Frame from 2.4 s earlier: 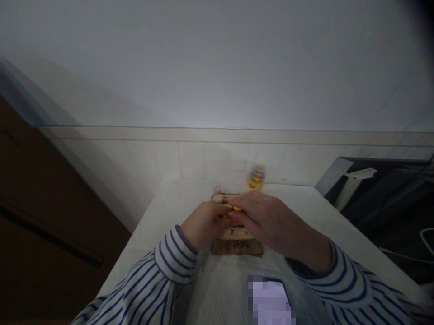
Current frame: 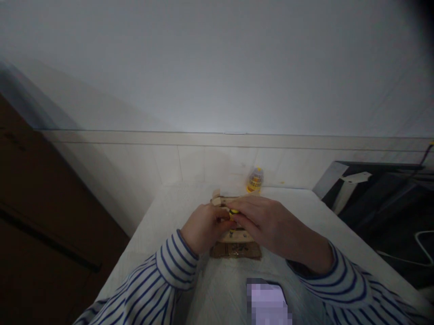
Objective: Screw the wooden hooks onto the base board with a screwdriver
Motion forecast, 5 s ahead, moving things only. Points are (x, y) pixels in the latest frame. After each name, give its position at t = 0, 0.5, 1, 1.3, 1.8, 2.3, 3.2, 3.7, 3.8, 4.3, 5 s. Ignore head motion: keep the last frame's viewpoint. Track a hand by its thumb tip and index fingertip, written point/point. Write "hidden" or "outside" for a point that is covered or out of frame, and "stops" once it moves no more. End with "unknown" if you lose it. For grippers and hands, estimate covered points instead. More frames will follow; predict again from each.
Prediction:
left hand: (236, 223)/(233, 228) (236, 222)/(239, 228) (234, 221)/(232, 226) (234, 222)/(232, 228) (239, 221)/(237, 229) (236, 225)/(238, 225) (232, 212)/(235, 208) (229, 206)/(229, 210) (229, 206)/(229, 211) (231, 205)/(231, 206) (228, 200)/(229, 203)
right hand: (235, 217)/(224, 208) (234, 217)/(227, 208) (235, 220)/(223, 207) (236, 219)/(223, 211) (234, 218)/(228, 211) (232, 217)/(227, 209) (221, 214)/(217, 204) unknown

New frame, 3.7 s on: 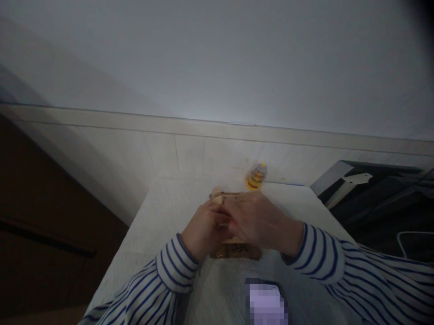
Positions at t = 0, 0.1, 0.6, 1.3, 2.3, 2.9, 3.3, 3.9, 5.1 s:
left hand: (242, 228)/(240, 232) (241, 227)/(241, 232) (246, 231)/(246, 231) (240, 219)/(241, 221) (241, 227)/(244, 224) (238, 228)/(244, 230) (244, 232)/(243, 234) (243, 230)/(247, 230) (239, 228)/(237, 230)

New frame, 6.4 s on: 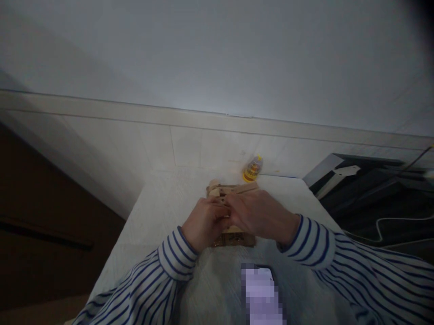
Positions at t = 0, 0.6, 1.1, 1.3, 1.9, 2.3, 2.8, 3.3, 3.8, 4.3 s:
right hand: (229, 212)/(229, 204) (230, 209)/(232, 203) (226, 219)/(225, 209) (226, 213)/(226, 203) (226, 213)/(231, 204) (225, 221)/(222, 209) (227, 211)/(228, 205) (227, 210)/(228, 204) (231, 218)/(231, 218) (231, 216)/(237, 218)

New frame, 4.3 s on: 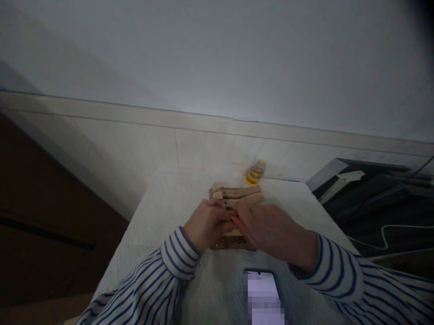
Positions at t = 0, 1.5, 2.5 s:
left hand: (238, 225)/(237, 228) (240, 227)/(240, 231) (233, 215)/(234, 209)
right hand: (236, 219)/(241, 221) (237, 220)/(242, 218) (335, 275)/(320, 260)

